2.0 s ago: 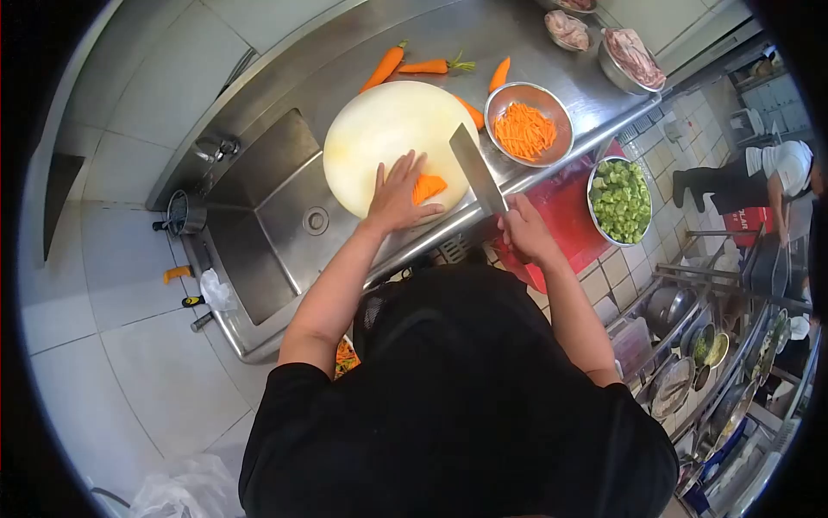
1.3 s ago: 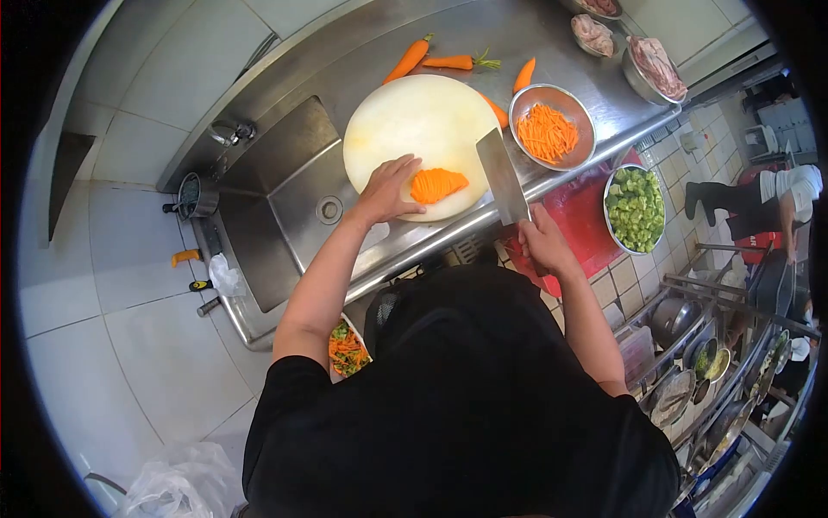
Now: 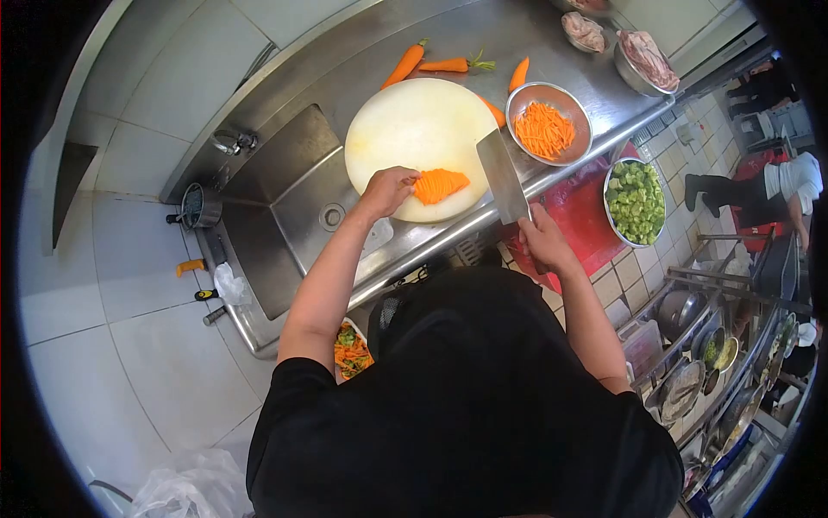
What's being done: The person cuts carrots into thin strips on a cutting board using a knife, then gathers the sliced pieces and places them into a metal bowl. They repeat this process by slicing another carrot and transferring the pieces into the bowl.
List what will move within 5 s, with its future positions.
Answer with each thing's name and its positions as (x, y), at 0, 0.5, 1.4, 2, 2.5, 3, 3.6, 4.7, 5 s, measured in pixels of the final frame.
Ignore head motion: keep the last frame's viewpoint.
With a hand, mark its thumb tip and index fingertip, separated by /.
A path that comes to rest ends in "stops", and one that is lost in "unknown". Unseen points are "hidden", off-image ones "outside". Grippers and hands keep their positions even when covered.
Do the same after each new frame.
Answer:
steel cleaver: (503, 177) (502, 177) (495, 176) (468, 175) (466, 177) (456, 166) (459, 173) (455, 172) (449, 164)
left hand: (412, 189)/(418, 178) (425, 192)/(423, 163) (439, 199)/(440, 176) (447, 196)/(450, 185) stops
right hand: (523, 219)/(524, 221) (520, 218)/(523, 221) (522, 217)/(528, 214) (504, 213)/(506, 207) (500, 219)/(504, 212) (491, 214)/(494, 204) (490, 219)/(494, 207) (483, 218)/(490, 206) (477, 204)/(483, 193)

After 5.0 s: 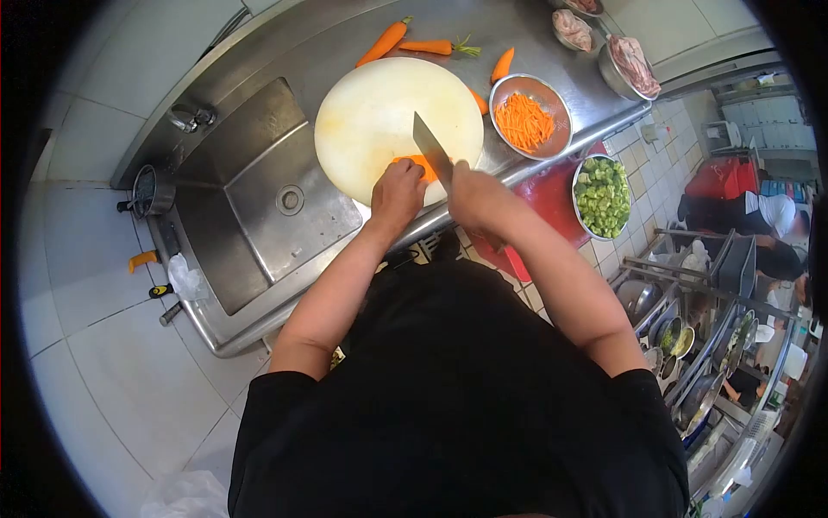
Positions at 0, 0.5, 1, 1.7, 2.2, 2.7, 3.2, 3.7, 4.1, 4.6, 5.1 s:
steel cleaver: (433, 152) (432, 160) (427, 148) (424, 153) (420, 146) (424, 163) (419, 153) (425, 169) (423, 168) (416, 153) (408, 147)
left hand: (427, 182)/(423, 175) (416, 182)/(421, 174) (416, 183)/(422, 175) (417, 183)/(417, 175) (417, 180)/(415, 176) (417, 182)/(417, 178) (404, 179)/(405, 174) stops
right hand: (461, 195)/(466, 184) (461, 207)/(466, 196) (457, 203)/(463, 189) (453, 202)/(459, 191) (447, 190)/(454, 180) (451, 213)/(457, 199) (447, 199)/(455, 186) (451, 222)/(459, 208) (450, 217)/(456, 204) (444, 203)/(448, 191) (436, 194)/(443, 183)

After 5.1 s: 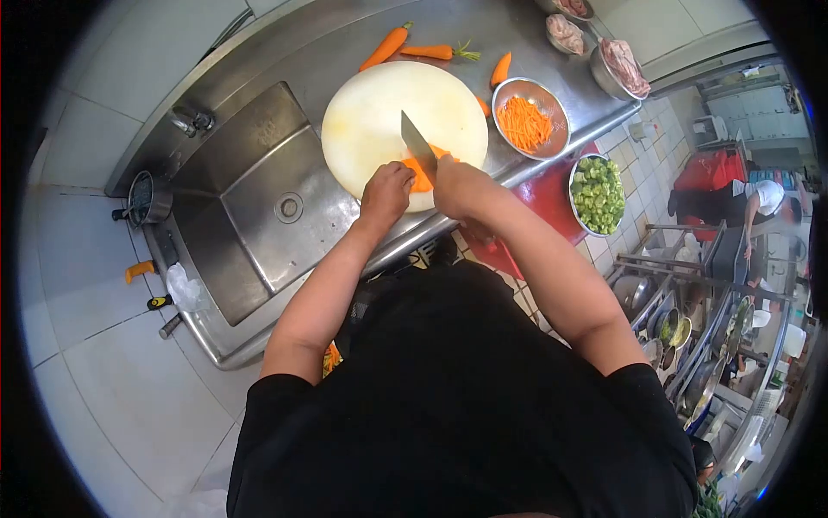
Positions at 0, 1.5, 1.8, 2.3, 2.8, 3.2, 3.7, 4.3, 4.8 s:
steel cleaver: (420, 148) (414, 149) (420, 166) (413, 148) (420, 165) (410, 150) (410, 155) (420, 178) (415, 169)
left hand: (413, 183)/(413, 178) (411, 180)/(410, 175) (411, 184)/(411, 178) (410, 183)/(409, 177) (408, 183)/(409, 177) (396, 177)/(397, 170) (402, 179)/(400, 175) stops
right hand: (450, 193)/(455, 183) (447, 187)/(450, 174) (453, 216)/(457, 206) (444, 195)/(446, 183) (450, 215)/(452, 201) (440, 192)/(443, 174) (444, 193)/(448, 185) (454, 226)/(456, 216) (449, 212)/(452, 202)

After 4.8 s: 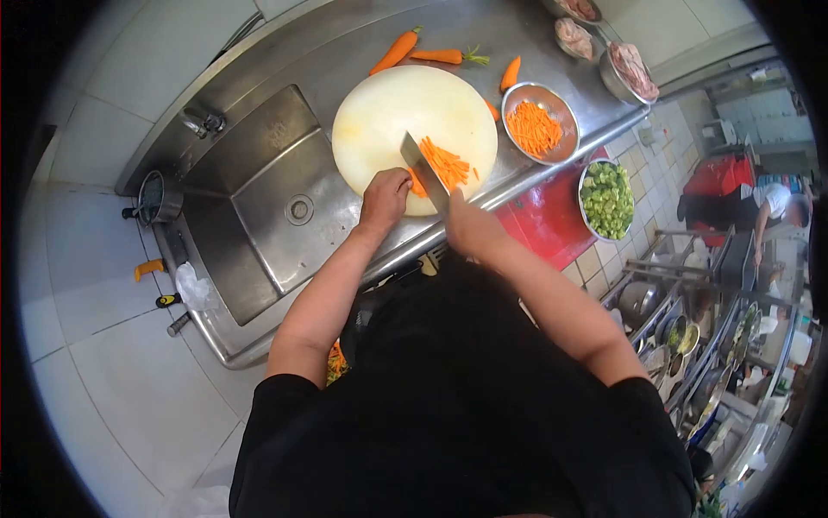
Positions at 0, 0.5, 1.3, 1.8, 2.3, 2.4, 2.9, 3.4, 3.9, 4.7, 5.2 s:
steel cleaver: (426, 174) (417, 159) (418, 161) (420, 172) (419, 177) (415, 163) (418, 167) (423, 179) (419, 175) (442, 171) (455, 205)
left hand: (413, 184)/(409, 178) (411, 184)/(407, 178) (410, 184)/(408, 177) (409, 183)/(409, 177) (407, 184)/(407, 177) (407, 183)/(408, 176) (406, 183)/(408, 176) (405, 180)/(405, 174) (403, 181)/(408, 176) (378, 157)/(372, 145) (440, 171)/(416, 130)
right hand: (459, 216)/(462, 206) (452, 197)/(455, 186) (452, 204)/(453, 191) (453, 215)/(456, 203) (451, 223)/(454, 213) (450, 204)/(454, 194) (451, 206)/(453, 196) (455, 225)/(458, 213) (451, 220)/(453, 206) (489, 205)/(493, 187) (507, 229)/(511, 211)

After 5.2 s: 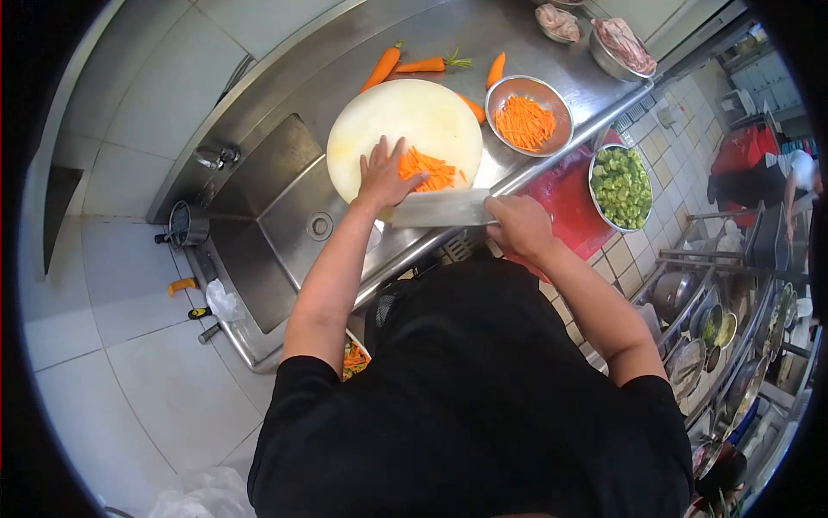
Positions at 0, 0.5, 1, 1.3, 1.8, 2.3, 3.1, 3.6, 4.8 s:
steel cleaver: (440, 208) (492, 184) (433, 175) (424, 169) (554, 132) (570, 135) (582, 163) (593, 179) (625, 238)
pile of sliced carrot: (426, 170) (429, 172) (415, 164) (406, 161) (524, 99) (523, 119) stops
thick stemless carrot: (474, 109) (474, 109) (474, 109) (474, 109) (474, 109) (474, 109) (474, 109) (474, 109) (459, 101)
single thin carrot strip: hidden hidden hidden hidden (410, 132) (410, 132) (405, 185) hidden hidden
left hand: (428, 178)/(403, 141) (444, 174)/(411, 147) (435, 169)/(416, 150) (423, 161)/(408, 149) (537, 100)/(528, 90) (563, 107)/(560, 102) (396, 200)/(404, 189) (391, 198)/(389, 195) (459, 109)/(465, 95)
right hand: (496, 227)/(496, 208) (515, 209)/(516, 218) (451, 203)/(456, 210) (444, 200)/(449, 208) (565, 152)/(561, 159) (585, 161)/(582, 170) (594, 193)/(592, 200) (600, 212)/(598, 217) (621, 268)/(619, 274)

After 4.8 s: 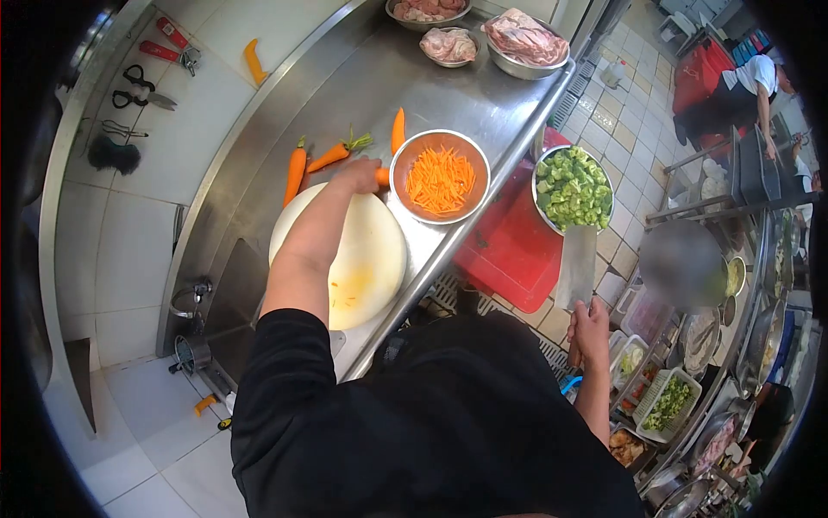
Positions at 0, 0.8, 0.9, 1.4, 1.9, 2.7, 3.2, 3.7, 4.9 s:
steel cleaver: (577, 267) (385, 271) (381, 273) (379, 275) (379, 270) (387, 277) (383, 283) (394, 279) (407, 271)
thick stemless carrot: (376, 176) (363, 285) (365, 284) (367, 285) (367, 284) (352, 305) (354, 306) (335, 294) (336, 297)
left hand: (376, 189)/(379, 168) (374, 288)/(358, 265) (378, 288)/(364, 266) (380, 285)/(367, 264) (381, 287)/(369, 266) (360, 311)/(342, 307) (365, 315)/(345, 312) (345, 303)/(328, 295) (317, 316)/(312, 311)
right hand: (579, 301)/(579, 307) (430, 302)/(432, 292) (429, 306)/(431, 296) (428, 311)/(429, 299) (428, 301)/(429, 292) (431, 306)/(435, 295) (424, 311)/(429, 303) (434, 309)/(439, 299) (439, 297)/(438, 288)

